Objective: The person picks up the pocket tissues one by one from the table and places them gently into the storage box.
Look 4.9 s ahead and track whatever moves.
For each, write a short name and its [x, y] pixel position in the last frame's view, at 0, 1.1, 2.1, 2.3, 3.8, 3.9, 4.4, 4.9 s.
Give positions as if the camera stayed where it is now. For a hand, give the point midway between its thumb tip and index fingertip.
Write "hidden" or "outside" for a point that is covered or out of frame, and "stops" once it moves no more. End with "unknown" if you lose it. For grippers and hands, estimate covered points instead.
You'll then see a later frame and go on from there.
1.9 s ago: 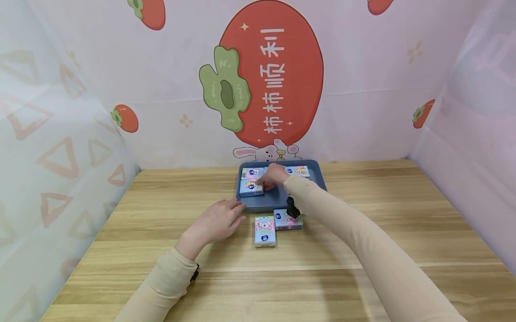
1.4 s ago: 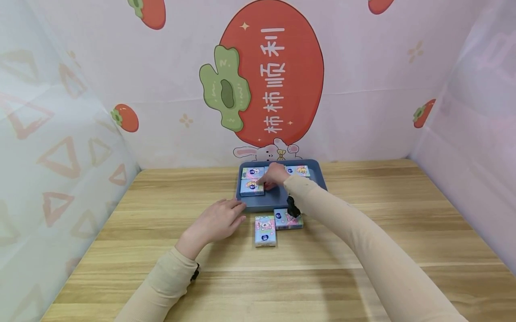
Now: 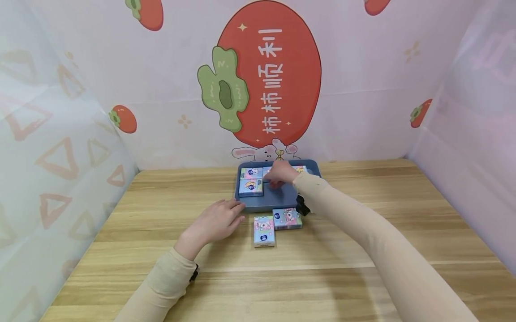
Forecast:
right hand: [263, 181] [275, 185] [283, 198] [286, 202] [291, 218] stops

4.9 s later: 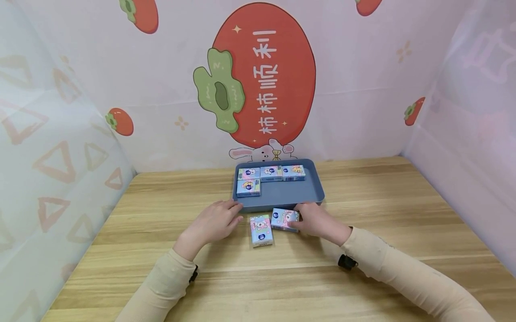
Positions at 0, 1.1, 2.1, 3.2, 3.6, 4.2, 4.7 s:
blue and pink pocket tissue pack: [285, 219] [285, 221] [286, 217] [285, 203] [284, 197] [279, 188] [276, 185]
right hand: [288, 219] [289, 221] [290, 214] [288, 199] [286, 193] [282, 185] [279, 180]

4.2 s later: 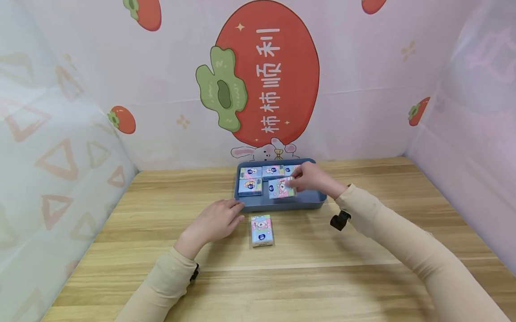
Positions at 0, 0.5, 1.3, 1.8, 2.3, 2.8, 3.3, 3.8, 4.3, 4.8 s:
right hand: [284, 184] [281, 180] [279, 178] stops

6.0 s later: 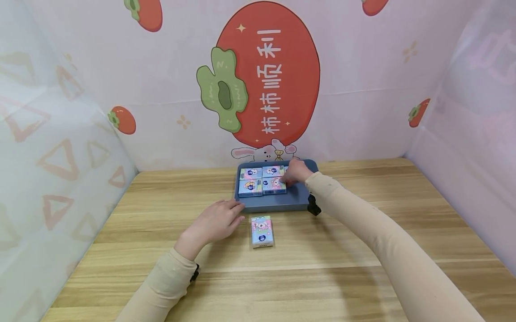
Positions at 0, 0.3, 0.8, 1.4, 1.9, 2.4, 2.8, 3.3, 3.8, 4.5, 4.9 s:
right hand: [282, 175] [280, 177] [281, 175] [282, 180] [278, 193] [274, 209] [267, 218] [261, 223] [259, 225] stops

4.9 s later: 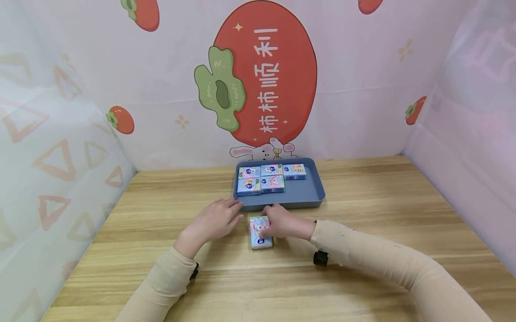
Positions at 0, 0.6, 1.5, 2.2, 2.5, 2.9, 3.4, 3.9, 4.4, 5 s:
blue and pink pocket tissue pack: [260, 232] [261, 233] [261, 231] [267, 222] [270, 216] [273, 208] [280, 198] [286, 188] [292, 183] [296, 181]
right hand: [257, 226] [259, 227] [260, 232] [263, 222] [266, 216] [270, 210] [279, 198] [287, 189] [293, 181] [296, 176]

